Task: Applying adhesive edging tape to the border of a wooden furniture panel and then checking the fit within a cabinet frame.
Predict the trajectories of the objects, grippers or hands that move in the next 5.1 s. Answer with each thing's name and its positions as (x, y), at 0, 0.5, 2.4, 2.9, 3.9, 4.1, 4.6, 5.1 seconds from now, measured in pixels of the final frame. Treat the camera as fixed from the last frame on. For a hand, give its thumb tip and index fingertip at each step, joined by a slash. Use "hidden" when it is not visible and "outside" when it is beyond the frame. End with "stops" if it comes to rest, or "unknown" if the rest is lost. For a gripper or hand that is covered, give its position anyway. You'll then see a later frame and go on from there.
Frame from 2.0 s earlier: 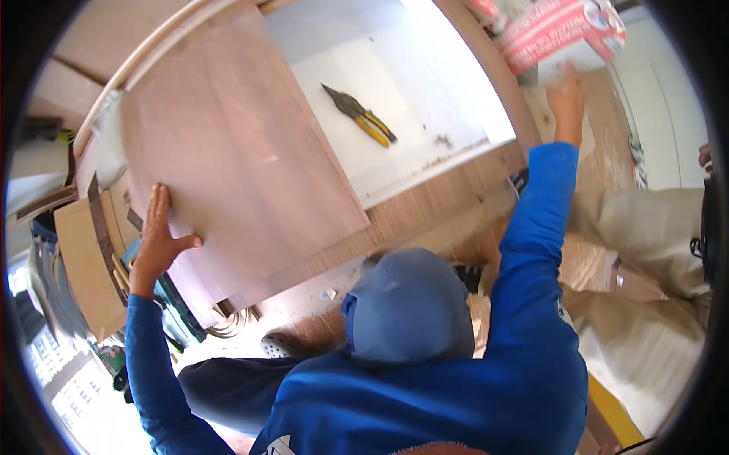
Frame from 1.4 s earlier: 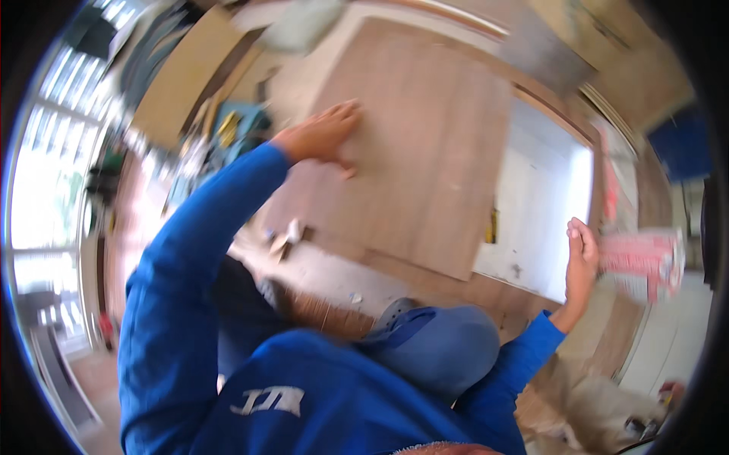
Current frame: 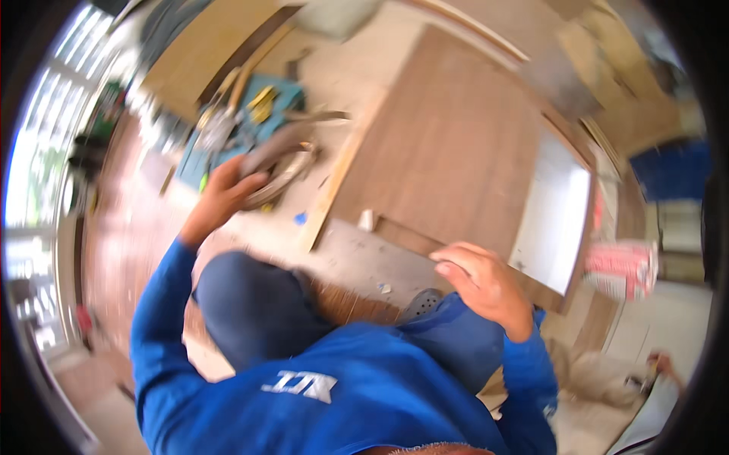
wood-grain cabinet door panel: (450, 148) (450, 148) (592, 434) outside outside hidden hidden outside
coil of brown edging tape: (277, 165) (192, 133) (83, 348) (359, 374) outside hidden hidden outside
left hand: (265, 174)/(264, 166) (132, 192)/(170, 163) (82, 378)/(73, 369) outside outside unknown
right hand: (447, 264)/(444, 256) (532, 171)/(515, 171) unknown

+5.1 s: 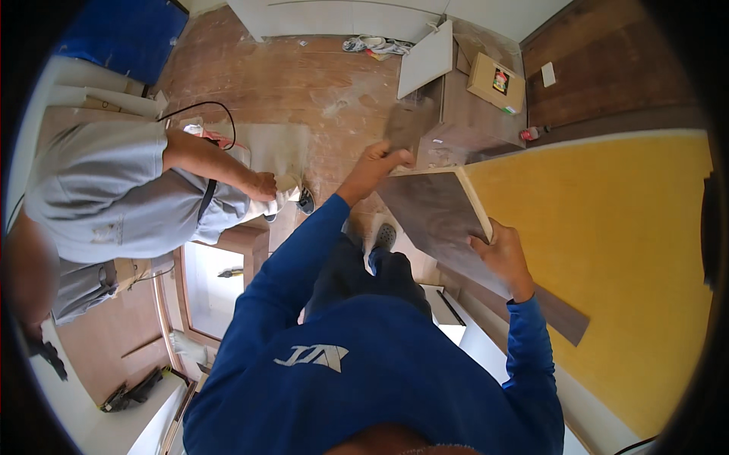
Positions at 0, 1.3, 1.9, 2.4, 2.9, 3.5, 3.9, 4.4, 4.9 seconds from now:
wood-grain cabinet door panel: (439, 216) (414, 99) (413, 98) (409, 94) (392, 84) (384, 85) (398, 86) (409, 92) (407, 96)
coil of brown edging tape: (404, 131) (324, 214) (322, 212) (318, 213) (318, 209) (321, 219) (324, 220) (323, 217) (325, 203)
left hand: (406, 154)/(408, 155) (339, 226)/(340, 237) (334, 223)/(337, 232) (332, 224)/(333, 233) (332, 221)/(333, 229) (338, 229)/(340, 237) (340, 229)/(341, 239) (340, 224)/(340, 235) (345, 205)/(347, 221)
right hand: (473, 236)/(483, 219) (428, 107)/(439, 112) (430, 107)/(437, 111) (428, 102)/(436, 106) (404, 96)/(409, 95) (406, 101)/(400, 102) (421, 103)/(416, 103) (439, 111)/(431, 110) (454, 116)/(444, 110)

